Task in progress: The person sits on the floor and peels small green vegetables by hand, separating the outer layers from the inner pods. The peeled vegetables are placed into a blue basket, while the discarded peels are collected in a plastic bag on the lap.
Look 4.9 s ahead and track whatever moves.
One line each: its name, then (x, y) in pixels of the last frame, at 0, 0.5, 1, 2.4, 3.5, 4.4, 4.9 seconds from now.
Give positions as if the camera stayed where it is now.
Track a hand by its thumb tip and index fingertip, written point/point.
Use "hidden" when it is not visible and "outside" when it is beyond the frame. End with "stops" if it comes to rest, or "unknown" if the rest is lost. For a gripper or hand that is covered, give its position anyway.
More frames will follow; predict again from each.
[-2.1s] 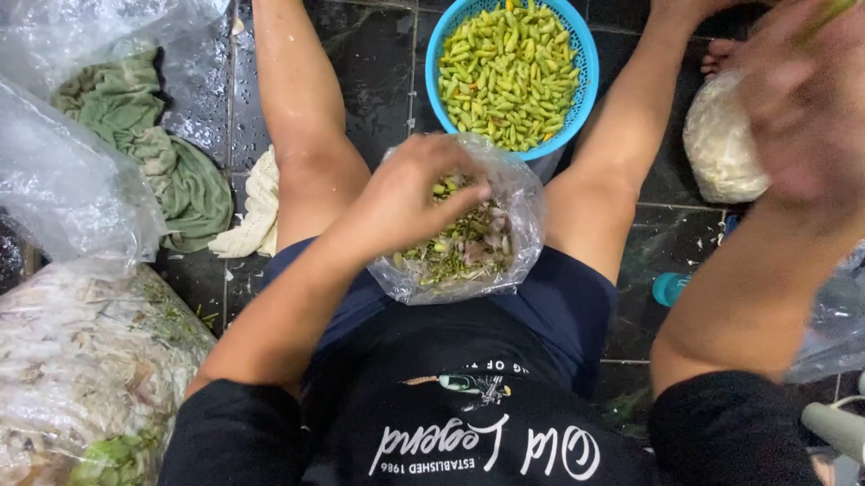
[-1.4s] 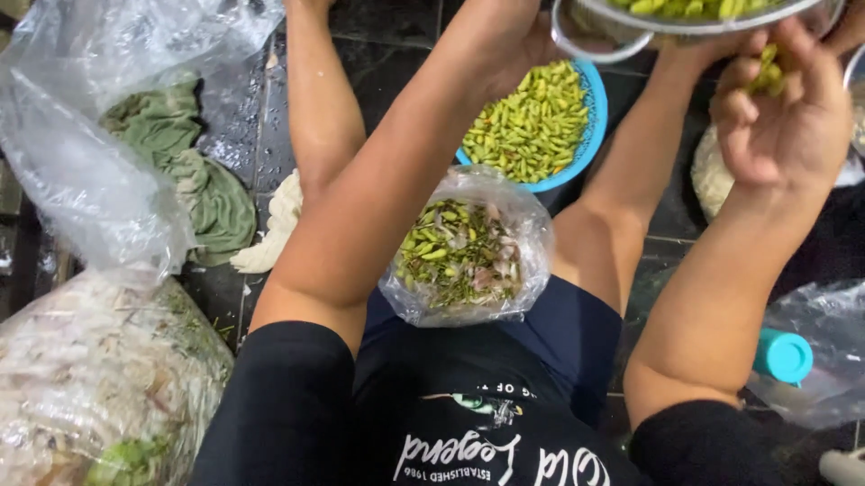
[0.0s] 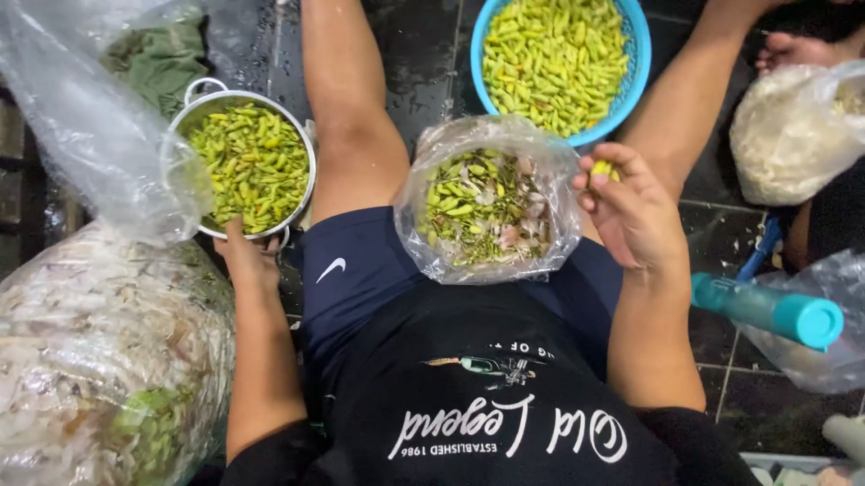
metal colander of green chilies: (243, 165) (261, 179) stops
left hand: (241, 217)/(218, 227) (339, 222)/(299, 197) (464, 217)/(473, 207) (516, 221)/(515, 217) (477, 216)/(484, 180) (490, 226)/(492, 220) (490, 235)/(492, 222)
right hand: (595, 182)/(601, 150) (593, 59)/(632, 8) (499, 196)/(501, 193) (525, 234)/(523, 225) (530, 211)/(527, 200) (505, 230)/(507, 219) (538, 210)/(535, 204)

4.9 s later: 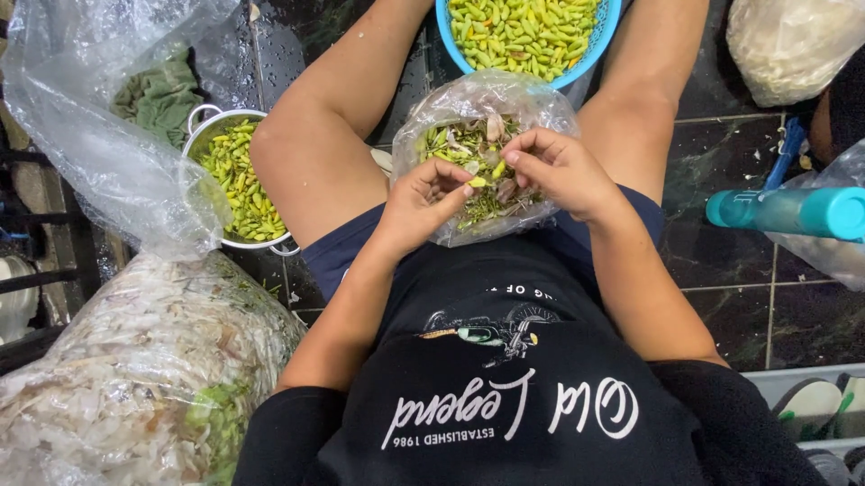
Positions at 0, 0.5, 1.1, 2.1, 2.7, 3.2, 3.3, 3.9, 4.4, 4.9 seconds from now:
small handful of green chilies: (500, 169) (494, 185) (495, 190) (506, 176) (504, 176) (538, 166) (539, 166) hidden hidden hidden
left hand: (466, 190)/(465, 177) (465, 185)/(472, 172) (476, 192)/(481, 190) (484, 202)/(492, 196) (495, 203)/(501, 199) (464, 203)/(456, 197) (471, 201)/(463, 196) (470, 198)/(470, 194) (476, 185)/(473, 183) (473, 179)/(471, 174)
right hand: (507, 154)/(503, 149) (493, 184)/(483, 167) (497, 183)/(489, 172) (519, 166)/(513, 160) (507, 167)/(498, 168) (551, 150)/(539, 143) (553, 145)/(538, 142) (499, 149)/(502, 151) (485, 138)/(491, 135) (487, 137)/(492, 138)

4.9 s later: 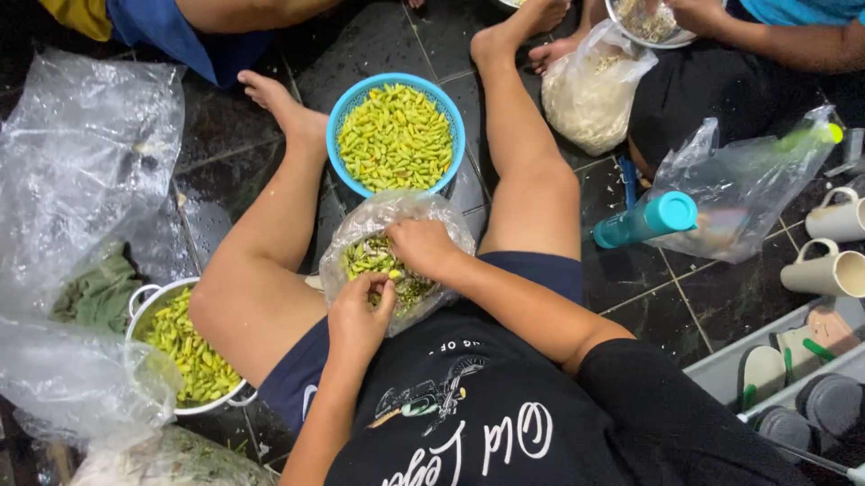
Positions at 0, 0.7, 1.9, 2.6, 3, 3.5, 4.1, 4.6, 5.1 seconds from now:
small handful of green chilies: hidden (413, 268) (430, 262) (423, 266) (423, 279) (420, 263) (415, 264) (398, 261) (406, 251)
left hand: (387, 284)/(385, 280) (399, 280)/(399, 276) (405, 276)/(401, 270) (398, 285)/(390, 279) (405, 296)/(405, 290) (392, 294)/(389, 286) (353, 264)/(342, 262) (371, 278)/(362, 260) (370, 266)/(365, 251)
right hand: (394, 246)/(399, 244) (412, 278)/(411, 270) (414, 271)/(411, 263) (418, 260)/(415, 258) (408, 287)/(405, 279) (415, 259)/(411, 258) (404, 253)/(402, 252) (382, 258)/(379, 260) (399, 239)/(394, 239)

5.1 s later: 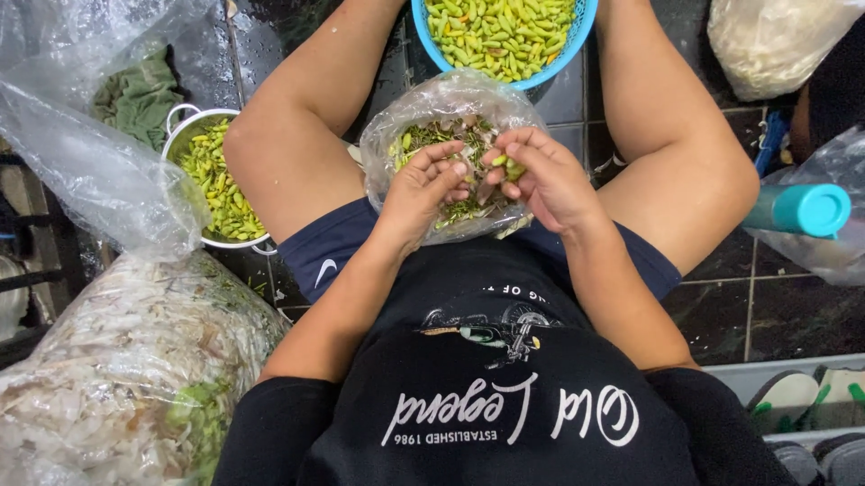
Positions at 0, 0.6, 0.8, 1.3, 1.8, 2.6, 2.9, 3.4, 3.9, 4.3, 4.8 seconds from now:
small handful of green chilies: (510, 165) (505, 170) (503, 168) (508, 178) (520, 178) (493, 182) (501, 184) (528, 184) (520, 193) (505, 180) (513, 177)
left hand: (462, 168)/(459, 146) (455, 180)/(456, 149) (477, 190)/(477, 175) (472, 190)/(472, 188) (411, 161)/(416, 156) (459, 171)/(459, 161) (461, 176)/(465, 174) (446, 177)/(450, 168) (453, 176)/(450, 169) (469, 168)/(465, 167) (456, 169)/(458, 177)
right hand: (508, 147)/(501, 145) (481, 174)/(487, 167) (481, 164)/(490, 166) (481, 176)/(482, 173) (514, 157)/(504, 150) (460, 197)/(468, 167) (471, 188)/(473, 174) (514, 177)/(513, 167) (514, 172)/(503, 167) (478, 193)/(486, 162) (490, 185)/(492, 161)

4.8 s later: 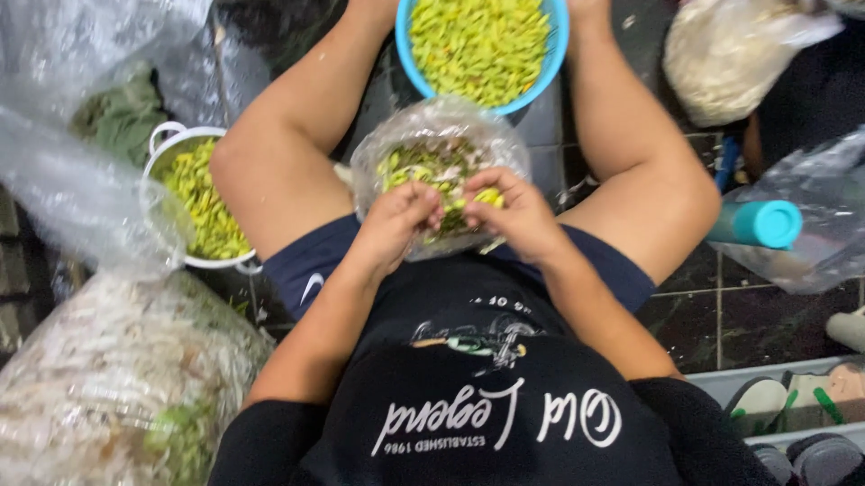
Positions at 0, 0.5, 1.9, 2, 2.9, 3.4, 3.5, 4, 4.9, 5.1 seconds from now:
small handful of green chilies: (488, 198) (503, 200) (484, 200) (489, 195) (508, 200) (508, 201) (506, 201) (493, 189) (509, 196) (513, 198)
left hand: (434, 190)/(436, 198) (437, 196)/(427, 195) (457, 200)/(452, 171) (456, 199)/(455, 187) (442, 194)/(435, 195) (454, 190)/(445, 181) (451, 190)/(444, 180) (456, 203)/(458, 204) (454, 183)/(451, 178) (455, 181)/(450, 175)
right hand: (466, 205)/(469, 183) (503, 192)/(489, 177) (464, 198)/(458, 187) (467, 195)/(462, 186) (506, 177)/(495, 176) (502, 178)/(495, 174) (497, 180)/(493, 174) (472, 180)/(469, 178) (512, 168)/(499, 172) (510, 171)/(499, 173)

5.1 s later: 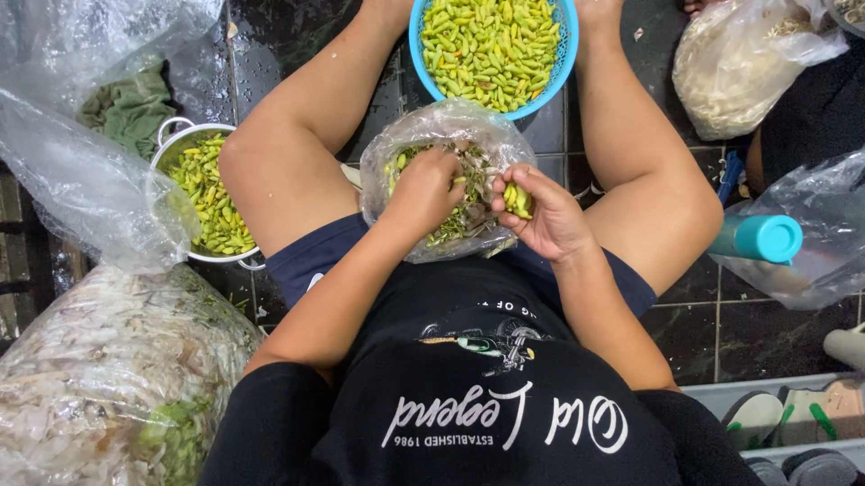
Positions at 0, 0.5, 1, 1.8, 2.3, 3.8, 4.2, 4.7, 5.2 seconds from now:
small handful of green chilies: (518, 200) (500, 199) (493, 209) (512, 207) (504, 193) (520, 199) (494, 198) (522, 190) (516, 199)
left hand: (460, 183)/(456, 177) (460, 198)/(456, 192) (460, 192)/(458, 202) (445, 187)/(435, 183) (452, 188)/(445, 182) (452, 192)/(450, 183) (456, 180)/(452, 187) (439, 192)/(452, 179) (439, 209)/(434, 200)
right hand: (515, 173)/(504, 175) (476, 203)/(479, 188) (469, 211)/(469, 201) (514, 184)/(502, 185) (477, 199)/(482, 185) (517, 186)/(508, 178) (465, 206)/(472, 188) (499, 186)/(492, 176) (507, 176)/(487, 168)

